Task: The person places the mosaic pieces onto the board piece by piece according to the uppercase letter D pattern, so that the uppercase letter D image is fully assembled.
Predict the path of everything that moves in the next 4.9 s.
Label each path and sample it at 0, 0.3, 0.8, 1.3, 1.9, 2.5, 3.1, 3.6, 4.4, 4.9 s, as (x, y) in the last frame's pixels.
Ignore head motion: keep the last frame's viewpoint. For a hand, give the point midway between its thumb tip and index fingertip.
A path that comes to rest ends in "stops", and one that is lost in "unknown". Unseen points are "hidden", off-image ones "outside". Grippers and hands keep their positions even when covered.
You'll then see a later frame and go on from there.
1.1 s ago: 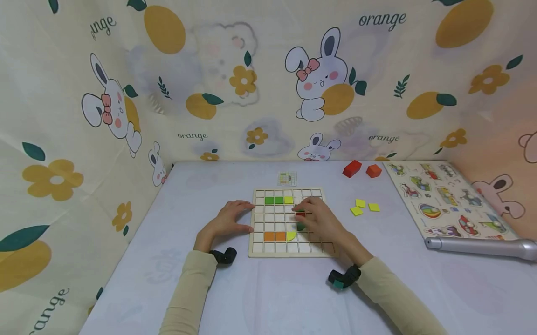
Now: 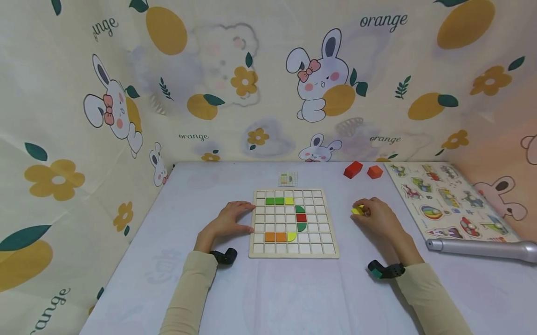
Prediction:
yellow square tile: (357, 212) (353, 211) (317, 212) (286, 218) (270, 228) stops
yellow square tile: (362, 204) (362, 204) (362, 204) (362, 204) (362, 204) (362, 204) (362, 204) (361, 203) (360, 203) (332, 199)
right hand: (358, 212) (357, 211) (321, 212) (290, 218) (275, 228) (275, 227) (318, 200) (355, 194) (360, 202) (334, 199)

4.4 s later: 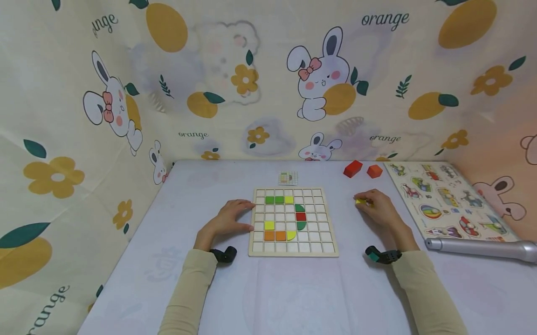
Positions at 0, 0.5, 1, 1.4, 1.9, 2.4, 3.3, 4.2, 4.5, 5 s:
yellow square tile: (360, 202) (332, 198) (292, 205) (276, 212) (270, 217) stops
yellow square tile: (375, 207) (375, 207) (375, 207) (375, 207) (375, 207) (375, 207) (375, 207) (375, 207) (373, 208) (357, 204)
right hand: (360, 201) (334, 198) (295, 205) (278, 213) (272, 216) (274, 215) (333, 203) (376, 208) (377, 208) (362, 204)

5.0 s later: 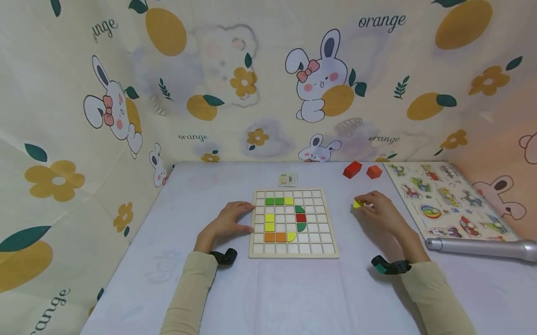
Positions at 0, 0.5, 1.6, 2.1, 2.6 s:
yellow square tile: (357, 205) (322, 203) (271, 211) stops
right hand: (362, 205) (326, 203) (277, 210) stops

